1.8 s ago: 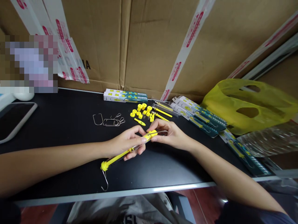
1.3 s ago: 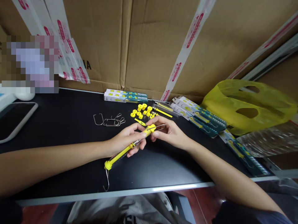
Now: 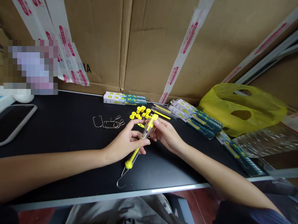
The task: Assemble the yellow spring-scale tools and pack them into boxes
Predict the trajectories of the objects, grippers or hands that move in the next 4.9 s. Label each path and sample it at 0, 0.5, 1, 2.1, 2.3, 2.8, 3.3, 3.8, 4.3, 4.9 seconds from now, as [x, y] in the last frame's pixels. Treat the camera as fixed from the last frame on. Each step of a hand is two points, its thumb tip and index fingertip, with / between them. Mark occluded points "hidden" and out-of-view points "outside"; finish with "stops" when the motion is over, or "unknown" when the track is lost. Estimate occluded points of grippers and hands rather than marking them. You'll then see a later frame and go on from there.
yellow and clear spring scale: [142, 141] [158, 127] [158, 127] [151, 128] [146, 129] [136, 135] [135, 135] [132, 123] stops
white and teal product box: [195, 116] [195, 116] [195, 116] [195, 116] [195, 116] [195, 116] [195, 116] [180, 111] [170, 129] [167, 132]
left hand: [150, 142]/[145, 125] [147, 150]/[149, 133] [149, 153]/[152, 134] [149, 146]/[148, 131] [148, 139]/[146, 126] [145, 136]/[146, 125] [142, 137]/[146, 127] [145, 131]/[138, 125] [139, 126]/[136, 123] [144, 128]/[141, 119]
right hand: [153, 120]/[147, 123] [170, 106]/[160, 108] [170, 107]/[160, 107] [168, 110]/[162, 109] [162, 116]/[156, 114] [170, 107]/[171, 103] [184, 111]/[191, 107] [170, 114]/[172, 107] [157, 135]/[156, 127] [155, 138]/[152, 126]

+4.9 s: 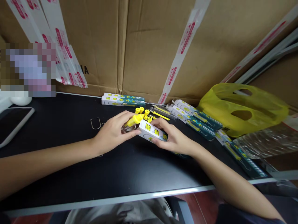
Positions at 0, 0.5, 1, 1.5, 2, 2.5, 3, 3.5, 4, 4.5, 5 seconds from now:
yellow and clear spring scale: [129, 124] [135, 135] [135, 140] [136, 147] [133, 141] [143, 115] [141, 138] [144, 137] hidden hidden hidden
white and teal product box: [162, 135] [161, 144] [179, 137] [173, 144] [173, 142] [178, 125] [170, 145] [171, 145] [168, 148] [171, 144] [169, 148]
left hand: [141, 131]/[139, 121] [147, 146]/[141, 136] [140, 147]/[140, 139] [132, 153]/[134, 145] [141, 148]/[144, 126] [126, 113]/[123, 112] [143, 143]/[139, 141] [142, 138]/[140, 138] [140, 144]/[139, 148] [142, 136]/[138, 139] [141, 142]/[140, 147]
right hand: [153, 140]/[150, 128] [142, 151]/[147, 142] [150, 144]/[146, 134] [143, 150]/[141, 139] [147, 143]/[139, 136] [160, 124]/[156, 115] [145, 147]/[145, 138] [146, 143]/[147, 137] [143, 148]/[143, 142] [146, 142]/[147, 134] [143, 148]/[143, 141]

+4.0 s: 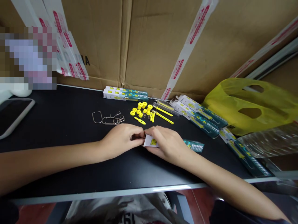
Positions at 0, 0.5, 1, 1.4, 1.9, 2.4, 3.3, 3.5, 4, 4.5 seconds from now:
white and teal product box: [174, 144] [176, 140] [175, 144] [173, 144] [176, 141] [174, 140] [159, 124] [158, 126] [158, 125] [157, 132]
left hand: [143, 140]/[142, 144] [144, 131]/[140, 134] [144, 137]/[142, 142] [141, 138]/[141, 143] [143, 142]/[142, 132] [145, 131]/[141, 135] [133, 113]/[130, 115] [135, 117]/[135, 112] [130, 113]/[134, 116] [133, 115]/[138, 116]
right hand: [146, 144]/[146, 138] [149, 138]/[149, 129] [146, 143]/[146, 136] [144, 143]/[146, 134] [144, 144]/[147, 130] [148, 137]/[150, 139] [153, 130]/[154, 121] [151, 132]/[152, 121] [151, 132]/[151, 122] [148, 136]/[148, 127]

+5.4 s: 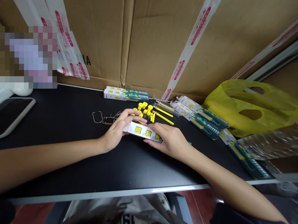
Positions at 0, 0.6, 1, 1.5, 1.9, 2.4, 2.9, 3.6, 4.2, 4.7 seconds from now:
white and teal product box: [156, 136] [156, 137] [156, 140] [150, 126] [147, 124] [145, 106] [131, 83] [128, 87] stops
yellow rod with spring: [165, 119] [165, 119] [165, 119] [165, 119] [165, 119] [165, 119] [165, 119] [165, 119] [165, 119] [171, 111]
left hand: [131, 121]/[139, 116] [132, 121]/[138, 119] [137, 124]/[143, 116] [131, 115]/[131, 107] [129, 115]/[130, 107] [120, 102]/[120, 98] [108, 80]/[102, 75] [107, 88]/[106, 79] [136, 125]/[147, 115] [135, 139]/[139, 138]
right hand: [146, 141]/[146, 129] [146, 142]/[146, 131] [144, 143]/[144, 134] [165, 140]/[164, 125] [167, 134]/[165, 127] [167, 113]/[170, 106] [154, 97]/[155, 93] [147, 93]/[149, 89] [163, 110]/[163, 110] [165, 113]/[166, 115]

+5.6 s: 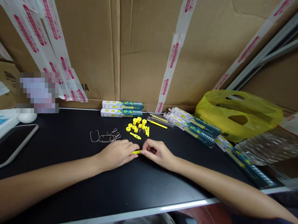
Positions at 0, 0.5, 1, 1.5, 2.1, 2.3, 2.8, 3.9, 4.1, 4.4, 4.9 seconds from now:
yellow rod with spring: [136, 152] [124, 129] [133, 146] [130, 146] [131, 144] [131, 141] [133, 142] [131, 148] [130, 143] stops
round yellow cap: [128, 129] [128, 129] [128, 129] [127, 128] [130, 125] [139, 135] [138, 141] [131, 148] [126, 145] hidden hidden
left hand: [136, 154]/[135, 152] [124, 133]/[125, 138] [133, 149]/[130, 153] [133, 148]/[128, 153] [131, 146]/[130, 150] [131, 144]/[131, 146] [131, 144]/[130, 148] [134, 153]/[135, 145] [131, 145]/[135, 143] stops
right hand: [141, 151]/[145, 152] [123, 150]/[125, 161] [134, 154]/[130, 170] [130, 129]/[125, 128] [132, 128]/[132, 126] [139, 135]/[143, 135] [138, 144]/[143, 144] [137, 145]/[140, 146] [148, 128]/[148, 134] [148, 128]/[148, 132] [148, 128]/[147, 128]

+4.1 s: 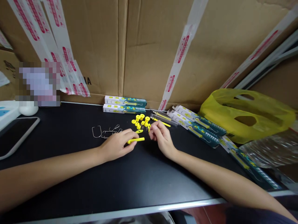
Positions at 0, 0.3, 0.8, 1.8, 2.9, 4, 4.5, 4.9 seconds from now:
yellow rod with spring: [136, 141] [135, 139] [136, 140] [143, 165] [138, 144] [136, 142] [134, 136] [134, 139]
metal wire hook: hidden hidden hidden [115, 129] hidden [142, 142] [140, 136] [140, 141]
left hand: [135, 142]/[138, 141] [135, 141]/[136, 141] [134, 141]/[136, 141] [140, 165]/[139, 161] [137, 147]/[139, 141] [134, 141]/[135, 141] [132, 138]/[133, 138] [134, 141]/[134, 141]
right hand: [153, 126]/[152, 132] [152, 126]/[153, 130] [152, 125]/[151, 125] [119, 128]/[117, 127] [136, 148]/[141, 146] [139, 142]/[144, 147] [137, 142]/[141, 140] [135, 144]/[140, 144]

